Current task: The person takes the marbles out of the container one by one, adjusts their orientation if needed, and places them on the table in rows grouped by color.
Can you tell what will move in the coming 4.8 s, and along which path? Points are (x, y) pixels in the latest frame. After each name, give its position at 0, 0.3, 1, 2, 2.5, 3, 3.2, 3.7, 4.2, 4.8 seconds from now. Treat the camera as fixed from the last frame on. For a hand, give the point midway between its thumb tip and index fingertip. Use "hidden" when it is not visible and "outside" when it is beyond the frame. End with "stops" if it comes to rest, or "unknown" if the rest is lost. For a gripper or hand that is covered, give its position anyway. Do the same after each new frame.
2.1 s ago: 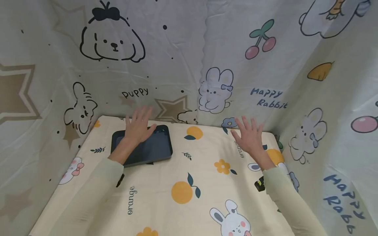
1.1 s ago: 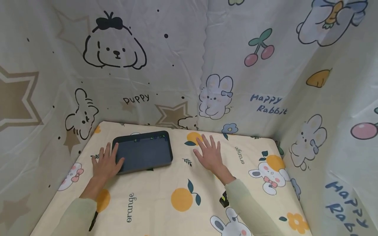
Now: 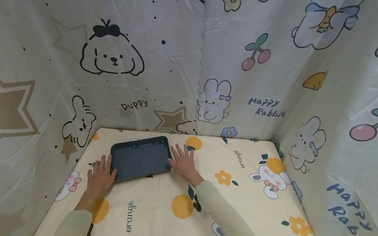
dark rectangular tray: (141, 158) (140, 158) (140, 159) (140, 159) (140, 158) (146, 157) (148, 156) (156, 156) (164, 155) (174, 155)
left hand: (115, 161) (114, 163) (113, 164) (112, 163) (112, 163) (117, 160) (120, 159) (127, 157) (136, 154) (146, 152)

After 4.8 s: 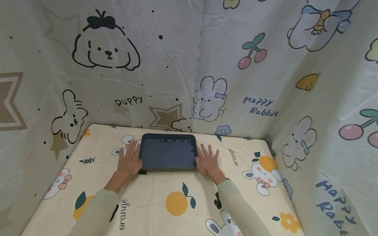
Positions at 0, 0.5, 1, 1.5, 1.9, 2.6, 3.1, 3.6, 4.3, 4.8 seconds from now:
dark rectangular tray: (169, 152) (174, 152) (179, 152) (185, 152) (189, 153) stops
left hand: (141, 149) (146, 149) (153, 149) (158, 149) (162, 150) (163, 151) (166, 150) stops

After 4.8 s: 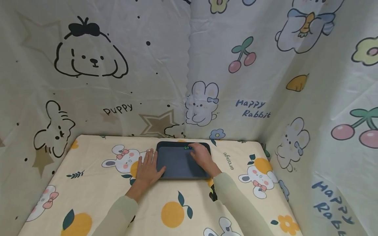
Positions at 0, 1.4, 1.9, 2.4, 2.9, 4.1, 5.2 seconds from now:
light green marble: hidden hidden hidden hidden hidden (172, 185) (168, 196)
right hand: (189, 148) (184, 147) (184, 148) (185, 147) (188, 149) (171, 184) (168, 195)

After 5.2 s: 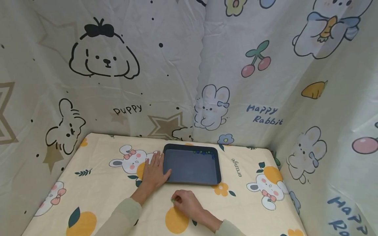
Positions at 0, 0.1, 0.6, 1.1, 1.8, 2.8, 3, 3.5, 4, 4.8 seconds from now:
dark blue marble: hidden hidden hidden hidden hidden hidden hidden (198, 154) (197, 162) (171, 211)
right hand: (173, 199) (173, 199) (181, 183) (195, 156) (194, 151) (199, 154) (199, 155) (197, 153) (196, 161) (170, 210)

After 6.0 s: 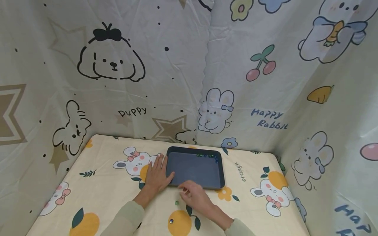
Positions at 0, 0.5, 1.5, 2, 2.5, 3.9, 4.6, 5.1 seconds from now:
green glass marble: hidden hidden hidden (197, 155) (193, 164) (187, 202) stops
right hand: (179, 188) (197, 155) (197, 155) (197, 155) (192, 163) (185, 201) (186, 199) (200, 175)

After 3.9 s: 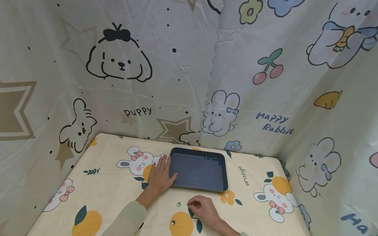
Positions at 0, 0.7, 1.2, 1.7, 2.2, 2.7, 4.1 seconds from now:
right hand: (188, 203) (189, 201) (203, 177) (204, 158) (203, 156) stops

